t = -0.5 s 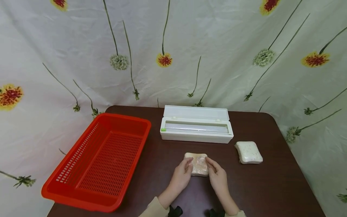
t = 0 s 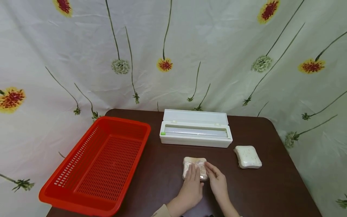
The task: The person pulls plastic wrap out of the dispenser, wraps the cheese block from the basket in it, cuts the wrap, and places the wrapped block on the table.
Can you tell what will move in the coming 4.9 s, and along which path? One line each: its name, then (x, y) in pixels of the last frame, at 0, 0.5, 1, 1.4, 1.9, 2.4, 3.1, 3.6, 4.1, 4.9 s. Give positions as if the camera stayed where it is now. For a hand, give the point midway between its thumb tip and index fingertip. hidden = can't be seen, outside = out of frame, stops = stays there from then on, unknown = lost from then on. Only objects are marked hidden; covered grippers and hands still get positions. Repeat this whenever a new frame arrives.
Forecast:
plastic-wrapped white cheese block: (195, 168) (196, 168) (195, 168) (195, 167) (196, 168) (197, 166) (199, 166) (200, 167) (201, 168) (243, 180)
left hand: (194, 175) (185, 166) (184, 168) (185, 170) (177, 167) (183, 166) (183, 155) (186, 165) (188, 165) (191, 168)
right hand: (200, 166) (199, 166) (190, 167) (190, 167) (202, 169) (198, 165) (203, 155) (205, 156) (200, 167) (240, 179)

